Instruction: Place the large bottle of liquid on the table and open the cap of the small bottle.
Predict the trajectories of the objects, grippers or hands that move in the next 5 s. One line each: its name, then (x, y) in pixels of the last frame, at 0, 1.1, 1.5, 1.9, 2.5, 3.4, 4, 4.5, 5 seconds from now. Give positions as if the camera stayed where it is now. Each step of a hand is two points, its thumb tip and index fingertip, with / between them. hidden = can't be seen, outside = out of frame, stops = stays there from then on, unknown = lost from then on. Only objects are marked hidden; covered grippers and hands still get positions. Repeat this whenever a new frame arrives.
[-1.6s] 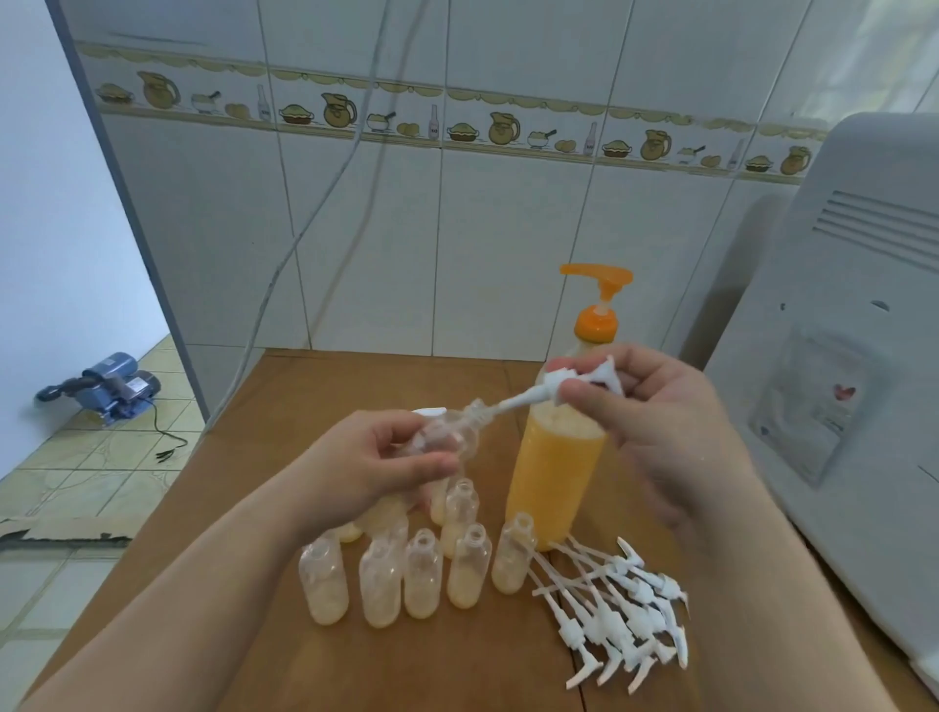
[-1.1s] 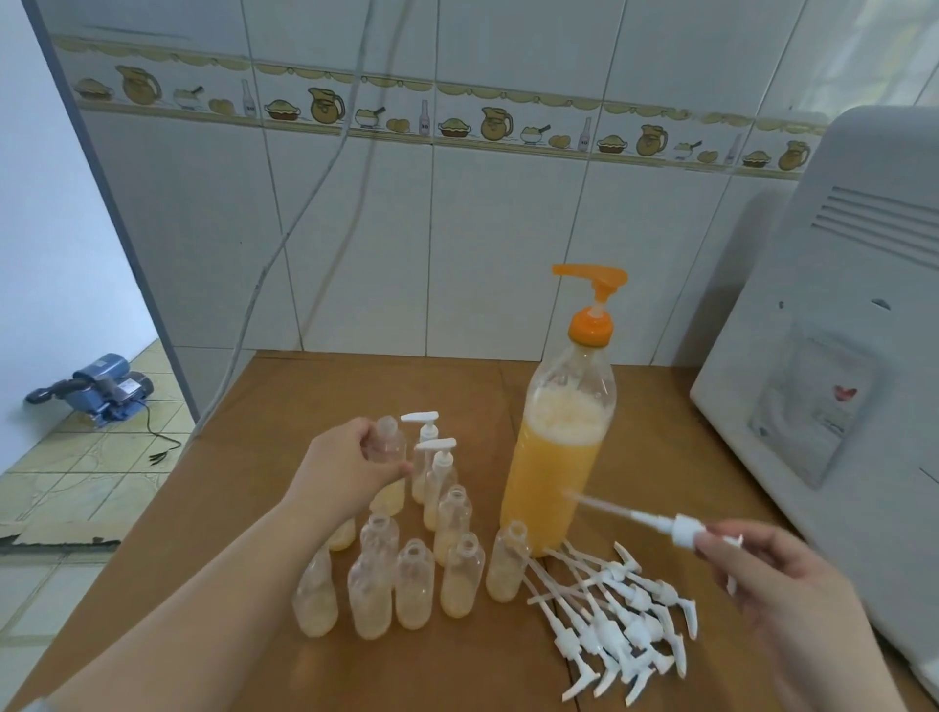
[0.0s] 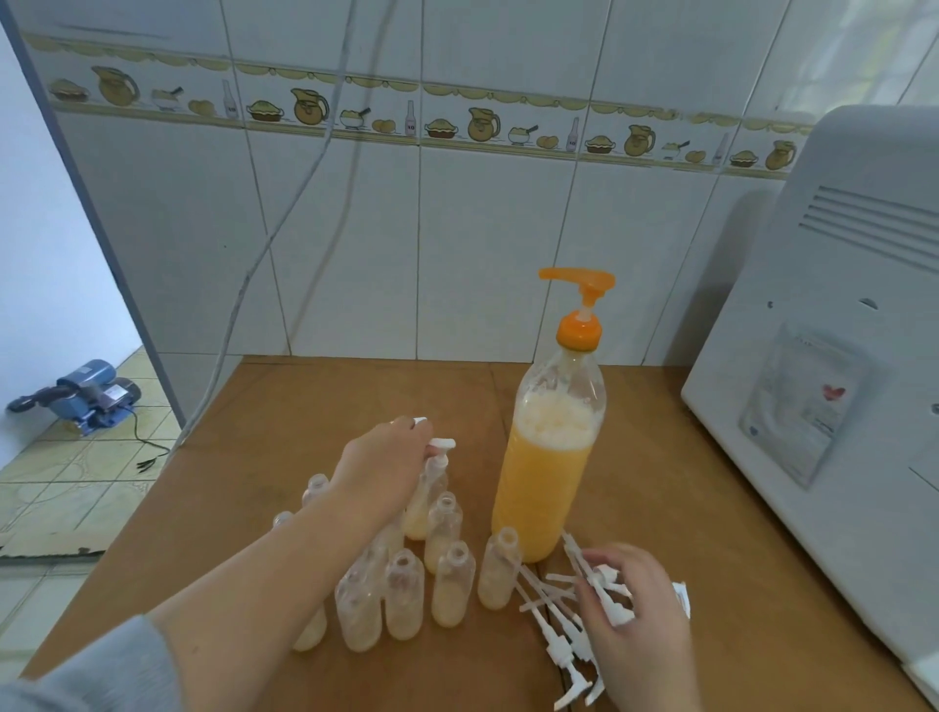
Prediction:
small clear bottle: (424, 502) (426, 430) (455, 453) (407, 425) (460, 487) (461, 499) stops
small clear bottle: (411, 482) (411, 482) (411, 482) (411, 482) (411, 482) (411, 482) (420, 468) (397, 405) (340, 524)
white pump cap: (439, 457) (476, 369) (523, 387) (700, 410) (632, 607) hidden hidden hidden hidden
white pump cap: (414, 431) (414, 431) (414, 431) (414, 431) (414, 431) (414, 431) (421, 422) (430, 351) (425, 430)
left hand: (425, 437)/(424, 434) (433, 460)/(446, 449) (460, 484)/(466, 461) (434, 428)/(418, 402) (463, 492)/(458, 464) (386, 468)/(372, 463) (429, 476)/(420, 460) (443, 409)/(426, 409) (435, 500)/(417, 519)
right hand: (572, 581)/(575, 555) (467, 387)/(475, 353) (504, 392)/(534, 332) (690, 413)/(701, 383) (608, 615)/(629, 597) (534, 651)/(546, 614) (565, 621)/(576, 595) (518, 418)/(510, 411) (430, 426)/(439, 418)

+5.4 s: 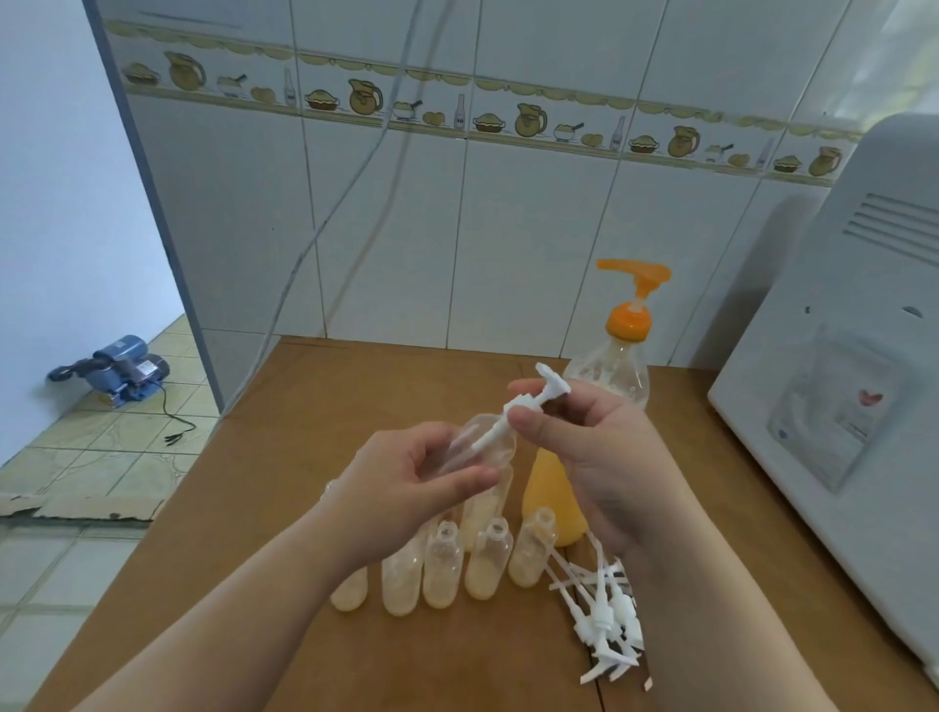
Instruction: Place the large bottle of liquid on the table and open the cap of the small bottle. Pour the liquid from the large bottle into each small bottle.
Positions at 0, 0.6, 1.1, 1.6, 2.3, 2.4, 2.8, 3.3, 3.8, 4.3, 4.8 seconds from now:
small clear bottle: (462, 458) (456, 431) (456, 389) (469, 453) stops
small clear bottle: (349, 590) (349, 590) (349, 590) (349, 590) (349, 590) (349, 590) (341, 571) (290, 526) (495, 332) (548, 312) (559, 292)
white pump cap: (525, 404) (574, 385) (722, 521) (643, 584) (636, 588) (636, 588) hidden hidden hidden hidden hidden
left hand: (503, 476)/(483, 476) (473, 435)/(489, 463) (470, 414)/(469, 382) (461, 462)/(466, 423) (337, 582)/(312, 533) (376, 620)/(336, 556) (369, 590)/(356, 559) (330, 539)/(310, 516) (518, 343)/(507, 319) (556, 337)/(541, 291) (571, 307)/(570, 249)
right hand: (508, 420)/(507, 393) (586, 407)/(601, 372) (708, 531)/(740, 527) (620, 607)/(618, 607) (646, 584)/(638, 586) (645, 571)/(640, 573) (653, 561)/(644, 560) (821, 259)/(781, 248) (625, 267)/(612, 240) (644, 278)/(620, 246) (667, 271)/(639, 233)

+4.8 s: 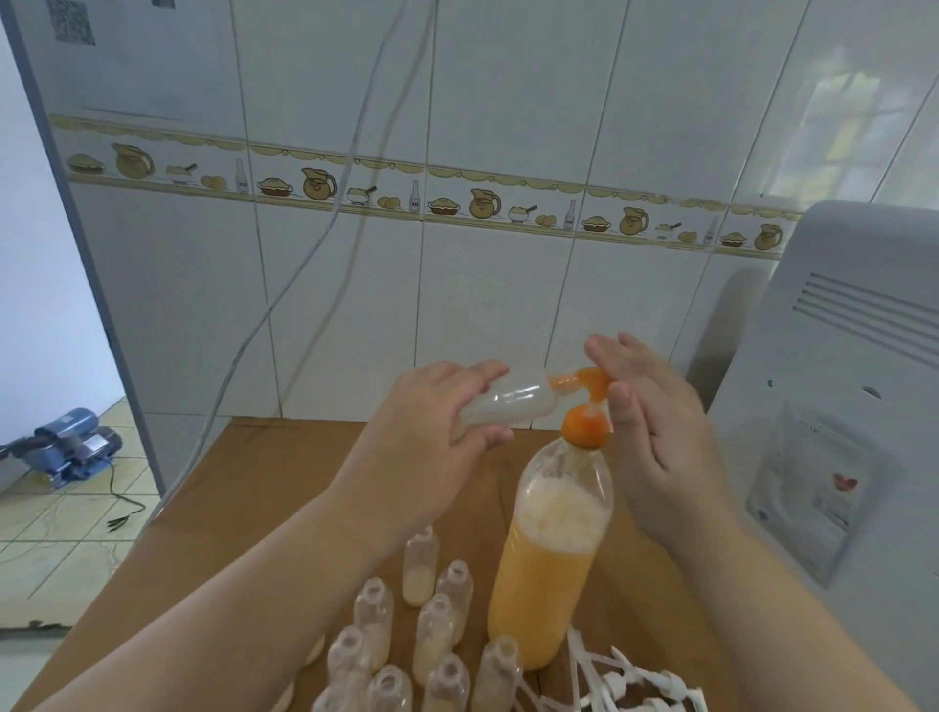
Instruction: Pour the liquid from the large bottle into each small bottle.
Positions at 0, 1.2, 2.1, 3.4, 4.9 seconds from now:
small clear bottle: (502, 402) (515, 416) stops
left hand: (514, 421)/(512, 355) (522, 440)/(526, 366) (513, 444)/(519, 370) (518, 447)/(526, 373) (522, 448)/(523, 371)
right hand: (613, 384)/(584, 337) (623, 398)/(583, 372) (609, 402)/(573, 375) (591, 413)/(581, 382) (600, 405)/(575, 376)

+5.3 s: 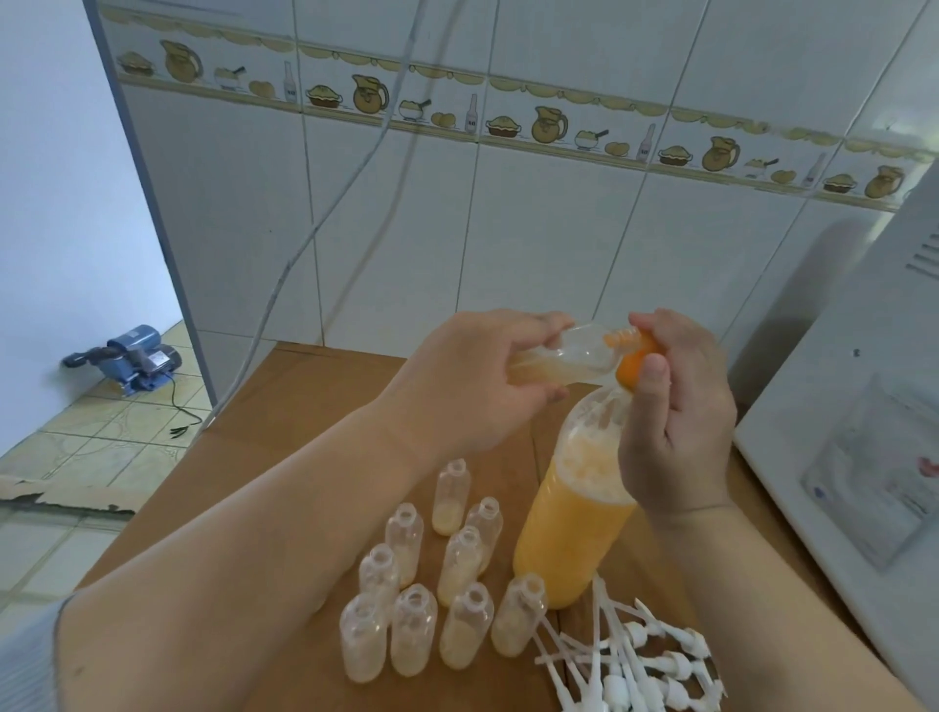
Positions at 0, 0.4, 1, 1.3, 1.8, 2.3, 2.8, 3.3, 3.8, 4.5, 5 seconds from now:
small clear bottle: (560, 357) (565, 357) (571, 349) (564, 356) (571, 354) (305, 501) (291, 651) (316, 645) stops
small clear bottle: hidden hidden hidden hidden hidden (291, 588) (291, 588) (291, 588) (242, 510) (562, 349) (558, 352)
left hand: (571, 387)/(580, 309) (577, 388)/(589, 309) (581, 381)/(588, 296) (575, 387)/(582, 305) (576, 386)/(578, 308) (355, 532)/(340, 458) (322, 680)/(316, 609) (283, 618)/(280, 565) (281, 506)/(264, 487) (570, 377)/(564, 304) (570, 375)/(578, 301)
right hand: (664, 352)/(639, 317) (675, 348)/(644, 317) (692, 340)/(657, 302) (682, 343)/(642, 312) (684, 333)/(650, 298) (694, 327)/(658, 296) (701, 337)/(670, 302) (692, 332)/(662, 298) (674, 336)/(657, 298) (677, 330)/(650, 298) (669, 340)/(634, 313)

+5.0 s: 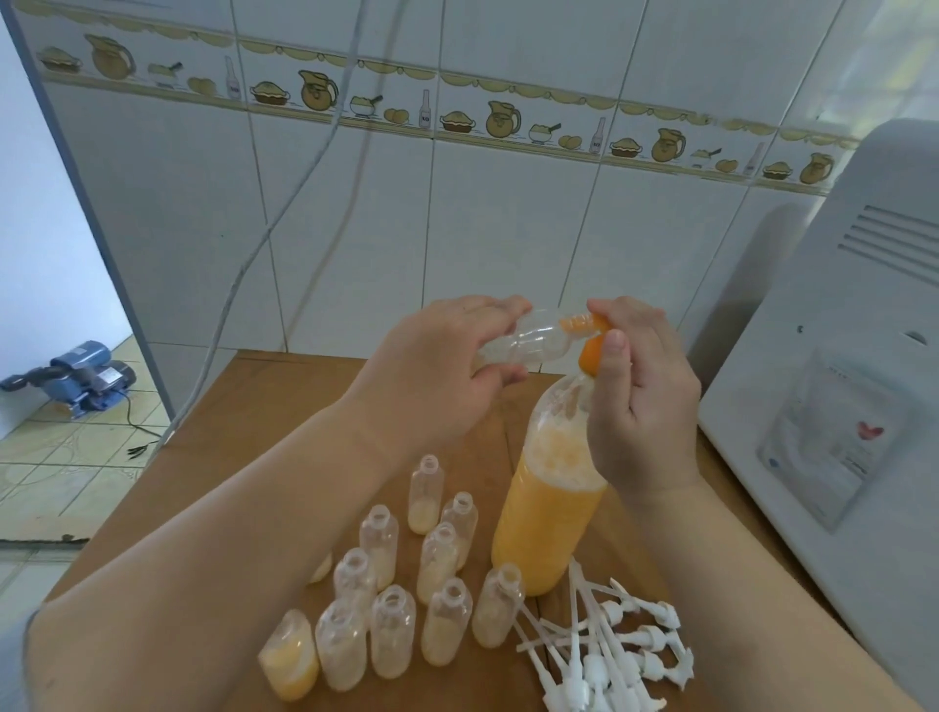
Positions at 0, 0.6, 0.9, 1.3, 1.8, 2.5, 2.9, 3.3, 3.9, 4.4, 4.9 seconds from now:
small clear bottle: (516, 342) (532, 327) (527, 326) (526, 334) (534, 323) (530, 341) (533, 347) (540, 347) (535, 346) (534, 341) (544, 338)
left hand: (532, 365)/(535, 291) (543, 352)/(547, 278) (532, 352)/(537, 280) (534, 360)/(542, 289) (538, 348)/(544, 274) (537, 368)/(545, 293) (541, 373)/(546, 296) (545, 373)/(553, 294) (541, 370)/(542, 290) (540, 365)/(540, 288) (547, 365)/(549, 280)
right hand: (623, 325)/(590, 301) (646, 318)/(611, 289) (633, 312)/(598, 289) (632, 321)/(598, 294) (650, 311)/(605, 289) (621, 339)/(600, 309) (630, 344)/(604, 312) (637, 340)/(605, 311) (628, 332)/(599, 302) (623, 331)/(598, 299) (655, 321)/(609, 292)

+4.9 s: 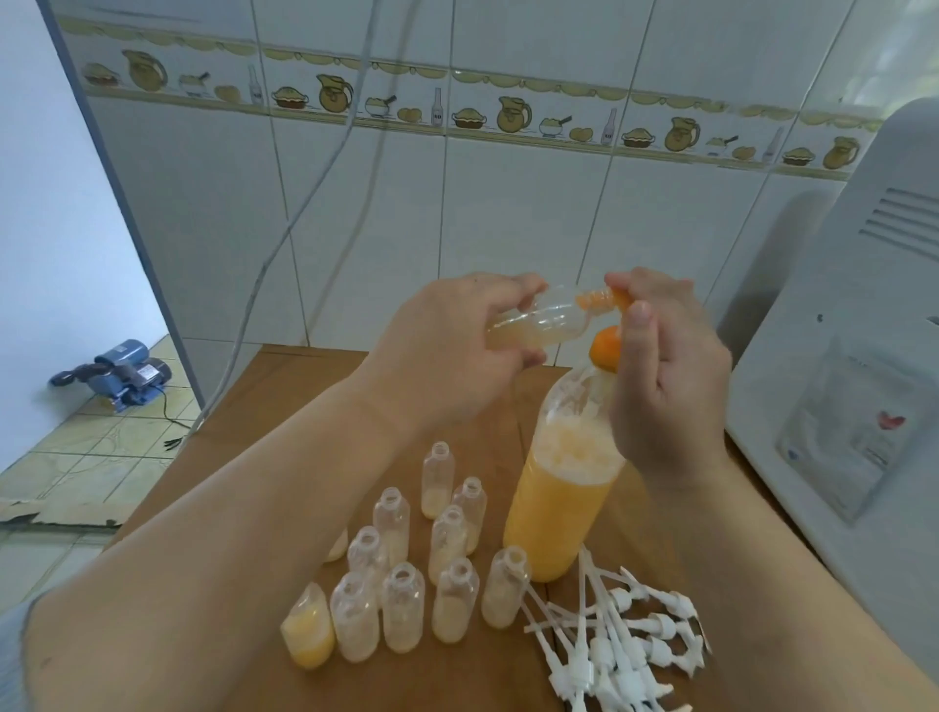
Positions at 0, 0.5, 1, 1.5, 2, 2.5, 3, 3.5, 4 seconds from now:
small clear bottle: (537, 319) (535, 319) (537, 321) (535, 326) (517, 336) (342, 381) (225, 570) (275, 570) (290, 577)
large orange pump bottle: (563, 471) (564, 469) (561, 467) (561, 468) (561, 470) (548, 477) stops
left hand: (545, 348)/(548, 266) (544, 350)/(545, 266) (544, 352)/(546, 273) (543, 354)/(544, 278) (543, 375)/(530, 314) (384, 383)/(393, 335) (274, 593)/(259, 541) (288, 617)/(302, 536) (312, 547)/(327, 492)
right hand: (648, 303)/(606, 277) (649, 306)/(609, 275) (641, 310)/(609, 281) (629, 315)/(599, 292) (654, 295)/(605, 269) (643, 303)/(612, 273) (644, 299)/(614, 274) (642, 300)/(617, 274) (636, 297)/(613, 268)

